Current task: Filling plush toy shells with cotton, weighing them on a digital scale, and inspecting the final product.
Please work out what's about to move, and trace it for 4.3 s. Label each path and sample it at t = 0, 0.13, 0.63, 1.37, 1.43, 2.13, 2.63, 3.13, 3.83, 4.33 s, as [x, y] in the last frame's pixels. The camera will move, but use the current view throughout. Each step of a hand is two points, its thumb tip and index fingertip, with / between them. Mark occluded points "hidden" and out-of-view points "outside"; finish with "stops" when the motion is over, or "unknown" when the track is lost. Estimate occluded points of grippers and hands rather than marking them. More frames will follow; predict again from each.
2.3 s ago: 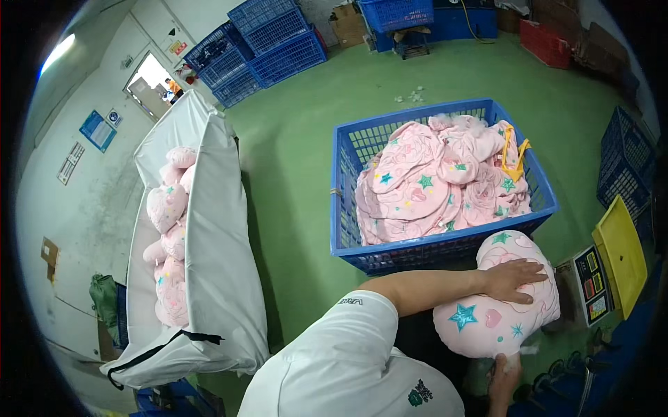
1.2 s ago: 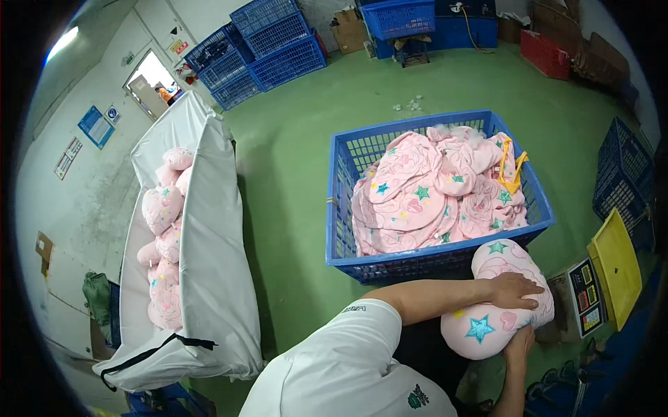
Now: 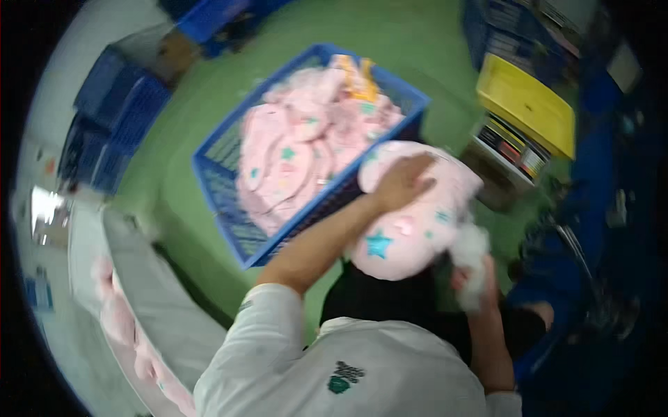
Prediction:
pink star-patterned plush pillow: [415, 208] [411, 208] [422, 204] [421, 212] [421, 213] [419, 204] [417, 212] [422, 209] [528, 98] [546, 102]
clump of white cotton stuffing: [470, 263] [451, 253] [448, 262] [443, 277] [447, 279] [437, 246] [450, 281] [454, 284] [525, 374] hidden
left hand: [439, 186]/[441, 161] [433, 179]/[439, 158] [450, 192]/[451, 172] unknown
right hand: [481, 251]/[466, 252] [460, 229]/[449, 238] [449, 227]/[451, 217] [445, 259]/[443, 245] [454, 265]/[450, 251] [440, 222]/[436, 217] [442, 258]/[434, 248] [461, 254]/[448, 247] [547, 357]/[546, 345] [515, 372]/[517, 367]

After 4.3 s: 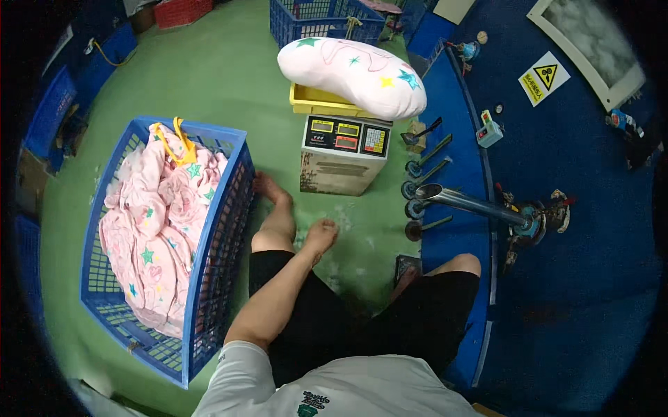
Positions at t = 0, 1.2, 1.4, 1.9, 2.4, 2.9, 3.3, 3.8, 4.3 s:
pink star-patterned plush pillow: [353, 75] [345, 93] [288, 187] [267, 285] [257, 256] hidden hidden hidden hidden
pink star-patterned plush pillow: [148, 202] [148, 202] [148, 202] [148, 202] [148, 202] [148, 202] [148, 202] [148, 202] [128, 179]
left hand: [335, 219]/[333, 217] [338, 127]/[332, 116] [274, 250]/[267, 228] [254, 321]/[252, 296] [248, 298]/[239, 280] unknown
right hand: [473, 314]/[471, 309] [436, 264]/[436, 248] [406, 228]/[414, 194] [273, 296]/[275, 250] [304, 263]/[293, 235] [338, 229]/[334, 225] [360, 253]/[361, 250] [387, 280]/[387, 278] [374, 273]/[373, 272]

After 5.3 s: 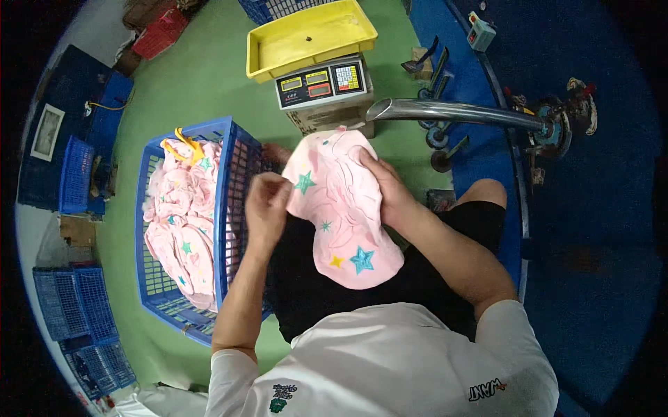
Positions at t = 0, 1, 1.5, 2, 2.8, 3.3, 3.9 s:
pink star-patterned plush pillow: [342, 206] [361, 165] [366, 143] [378, 145] [412, 129] [402, 103] [404, 103]
left hand: [289, 188]/[282, 178] [356, 114]/[360, 121] [384, 92]/[377, 103] [399, 92]/[386, 99] [356, 132]/[349, 127] [332, 115]/[307, 92] [327, 103]/[300, 84]
right hand: [360, 156]/[345, 158] [365, 127]/[357, 121] [380, 137]/[371, 143] [369, 151]/[370, 156] [456, 78]/[470, 73] [465, 73]/[475, 83] [472, 76]/[479, 89]

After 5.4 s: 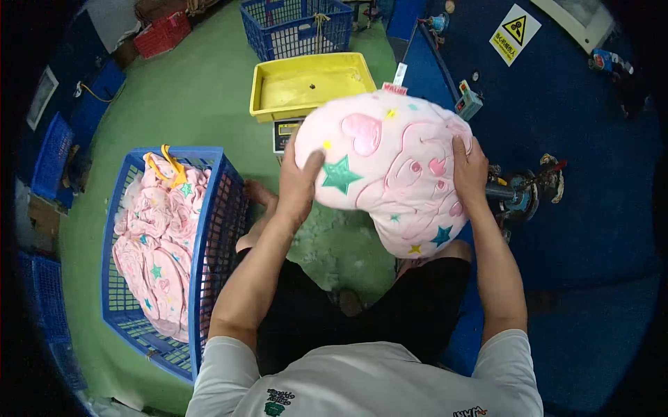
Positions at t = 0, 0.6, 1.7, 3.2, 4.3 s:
pink star-patterned plush pillow: [391, 167] [374, 158] [403, 116] [388, 144] [378, 209]
left hand: [318, 159]/[301, 132] [349, 180]/[349, 177] [383, 106]/[380, 111] [373, 176]/[363, 165] [348, 218]/[336, 168]
right hand: [455, 139]/[460, 150] [445, 130]/[447, 143] [456, 132]/[454, 132] [454, 136]/[456, 144] [373, 187]/[392, 160]

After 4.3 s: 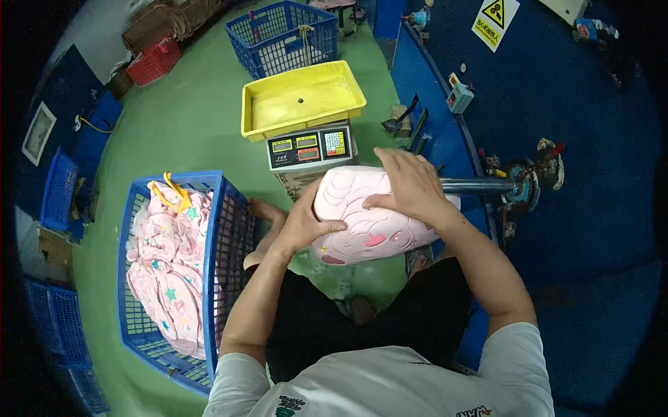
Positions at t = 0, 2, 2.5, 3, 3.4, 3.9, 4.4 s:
pink star-patterned plush pillow: [376, 216] [295, 98] [300, 89] [300, 89] [294, 94] [286, 204] [366, 169]
left hand: [347, 228]/[330, 179] [271, 124]/[261, 116] [326, 249]/[325, 243] [325, 248]/[321, 243] [267, 113]/[273, 110] [265, 232]/[286, 222] [361, 204]/[359, 193]
right hand: [368, 195]/[385, 166] [366, 172]/[385, 173] [373, 165]/[388, 168] [378, 67]/[380, 83] [338, 76]/[341, 94] [339, 234]/[343, 210] [415, 217]/[433, 202]

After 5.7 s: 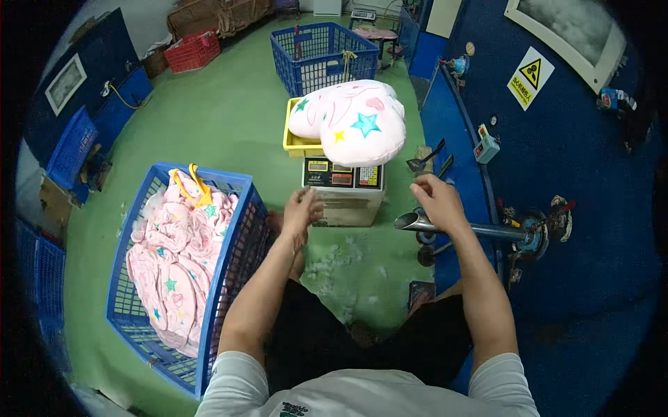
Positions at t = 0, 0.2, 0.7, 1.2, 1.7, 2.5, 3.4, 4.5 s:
pink star-patterned plush pillow: [350, 119] [350, 119] [350, 119] [334, 142] [272, 296] [279, 295] [330, 234] [332, 224]
left hand: [311, 191]/[311, 189] [321, 253]/[321, 251] [336, 266]/[334, 261] [277, 236]/[269, 224] [268, 298]/[258, 266] [281, 298]/[271, 264] [317, 267]/[321, 253] [336, 268]/[331, 255]
right hand: [416, 192]/[422, 185] [413, 191]/[417, 187] [416, 123]/[418, 132] [348, 146]/[353, 143] [301, 318]/[304, 303] [297, 295]/[293, 300] [376, 260]/[397, 237] [398, 259]/[405, 245]

